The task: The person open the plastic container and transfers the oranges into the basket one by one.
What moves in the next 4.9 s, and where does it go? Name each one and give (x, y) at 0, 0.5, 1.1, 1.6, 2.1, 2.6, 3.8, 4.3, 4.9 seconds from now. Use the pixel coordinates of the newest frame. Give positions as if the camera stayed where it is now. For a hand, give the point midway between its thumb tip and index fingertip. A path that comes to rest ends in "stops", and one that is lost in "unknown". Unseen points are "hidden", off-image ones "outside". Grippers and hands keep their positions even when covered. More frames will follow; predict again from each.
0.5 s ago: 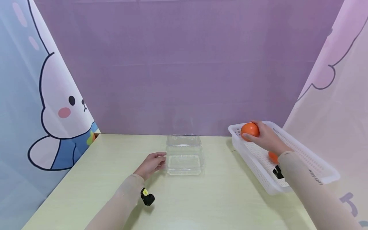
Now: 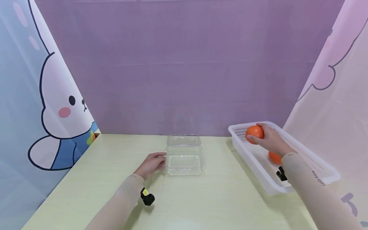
orange: (255, 134) (257, 137) (259, 141) (260, 143) (259, 146) (259, 149) stops
right hand: (251, 131) (253, 133) (256, 138) (258, 140) (256, 144) (255, 146) (256, 150) (256, 149) (257, 147)

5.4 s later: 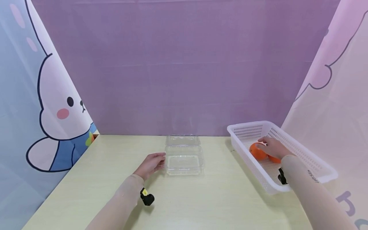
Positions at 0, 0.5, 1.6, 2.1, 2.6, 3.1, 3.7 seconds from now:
left hand: (164, 156) (164, 156) (164, 155) (163, 155) (162, 154) (158, 152) (154, 149)
right hand: (256, 144) (253, 139) (245, 133) (239, 132) (234, 132) (229, 133) (224, 135)

